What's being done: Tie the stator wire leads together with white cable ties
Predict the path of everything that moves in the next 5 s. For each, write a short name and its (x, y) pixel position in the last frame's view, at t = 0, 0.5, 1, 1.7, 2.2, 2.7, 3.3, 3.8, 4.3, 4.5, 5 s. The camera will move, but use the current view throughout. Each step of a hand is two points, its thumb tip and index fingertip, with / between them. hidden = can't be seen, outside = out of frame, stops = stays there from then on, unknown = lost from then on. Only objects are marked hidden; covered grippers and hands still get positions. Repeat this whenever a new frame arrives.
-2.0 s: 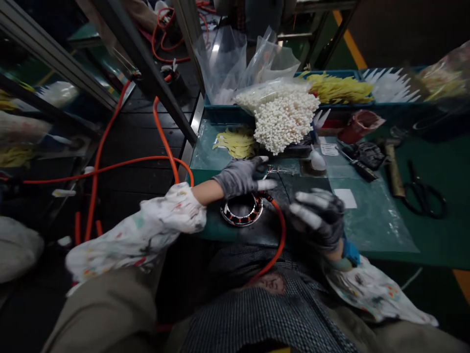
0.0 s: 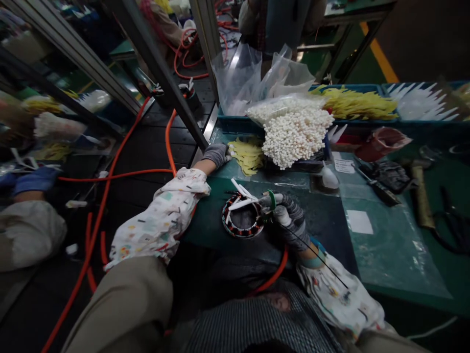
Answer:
ring stator with orange cable: (243, 215) (246, 215) (244, 215) (241, 211) (254, 227) (260, 230) (260, 227) (261, 227) (276, 226) (276, 225) (266, 208)
curved yellow insulation strip: hidden (253, 210) (258, 228) hidden hidden hidden hidden hidden hidden hidden hidden
right hand: (270, 207)/(261, 201) (288, 198)/(274, 196) (279, 216)/(268, 209) (234, 232)/(230, 225) (246, 253)/(236, 245) (266, 247)/(259, 231) (261, 245)/(264, 205) (267, 241)/(262, 220) (282, 243)/(273, 225) (282, 243)/(274, 223) (270, 222)/(262, 211)

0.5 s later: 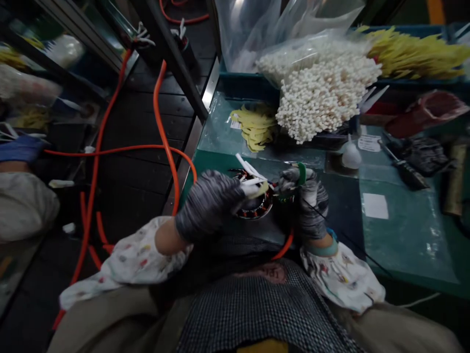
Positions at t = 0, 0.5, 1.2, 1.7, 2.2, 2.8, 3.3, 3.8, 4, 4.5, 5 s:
ring stator with orange cable: (252, 196) (249, 195) (246, 191) (259, 209) (266, 212) (267, 209) (267, 209) (284, 208) (285, 207) (273, 188) (261, 182)
curved yellow insulation strip: (260, 190) (263, 209) hidden hidden hidden hidden hidden hidden hidden hidden hidden
left hand: (241, 190)/(252, 183) (246, 223)/(258, 209) (240, 202)/(242, 170) (252, 241)/(252, 186) unknown
right hand: (304, 178)/(285, 175) (291, 198)/(278, 190) (237, 212)/(232, 205) (249, 234)/(239, 226) (272, 229)/(265, 213) (267, 228)/(274, 185) (273, 223)/(269, 201) (288, 225)/(282, 208) (288, 225)/(282, 205) (277, 203)/(269, 191) (302, 166)/(303, 152)

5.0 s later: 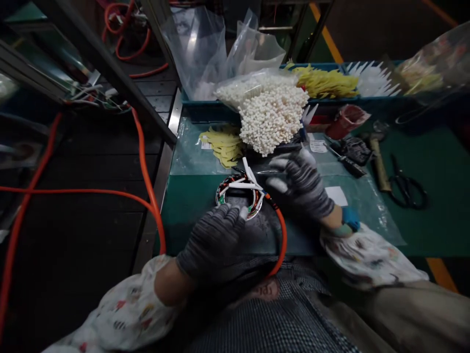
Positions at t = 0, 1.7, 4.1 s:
left hand: (239, 223)/(244, 214) (248, 219)/(246, 218) (217, 224)/(228, 220)

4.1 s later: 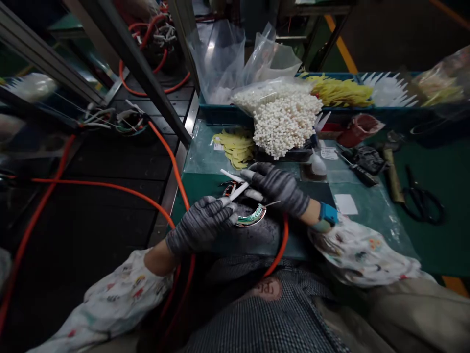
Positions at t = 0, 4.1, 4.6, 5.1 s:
ring stator with orange cable: (245, 202) (240, 201) (245, 208) (252, 218)
small white glue bottle: (317, 165) hidden (330, 179) (318, 198)
white cable tie: (270, 204) hidden hidden (287, 245)
white cable tie: hidden (238, 230) (245, 245) (254, 267)
left hand: (226, 220)/(237, 217) (224, 220)/(222, 216) unknown

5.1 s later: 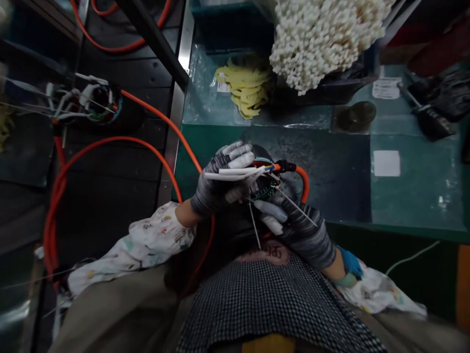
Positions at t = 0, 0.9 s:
ring stator with orange cable: (257, 176) (276, 169)
small white glue bottle: (351, 154) (308, 200)
white cable tie: (296, 207) (299, 181)
white cable tie: (255, 226) (279, 219)
left hand: (249, 190)/(256, 158) (286, 166)/(296, 152)
right hand: (266, 214)/(260, 196) (296, 200)/(286, 189)

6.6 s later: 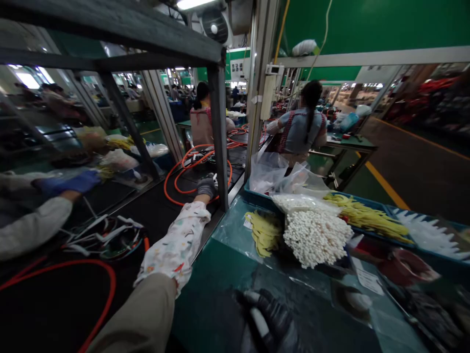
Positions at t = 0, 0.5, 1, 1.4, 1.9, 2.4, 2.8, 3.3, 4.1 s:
ring stator with orange cable: (211, 183) (210, 176) (209, 167) stops
ring stator with orange cable: hidden (200, 204) (236, 287) (242, 290) (249, 306) (263, 316) (262, 314) (267, 314) (270, 302)
left hand: (221, 183)/(216, 178) (207, 190)/(201, 191) (264, 319)/(257, 275) (195, 293)/(191, 278) outside (232, 340)/(247, 310) (240, 319)/(253, 319) (249, 318)/(247, 316) outside/(307, 346)
right hand: (254, 311)/(244, 295) (244, 329)/(230, 314) outside outside outside (309, 348)/(296, 338) outside/(261, 321) (267, 321)/(278, 327) outside

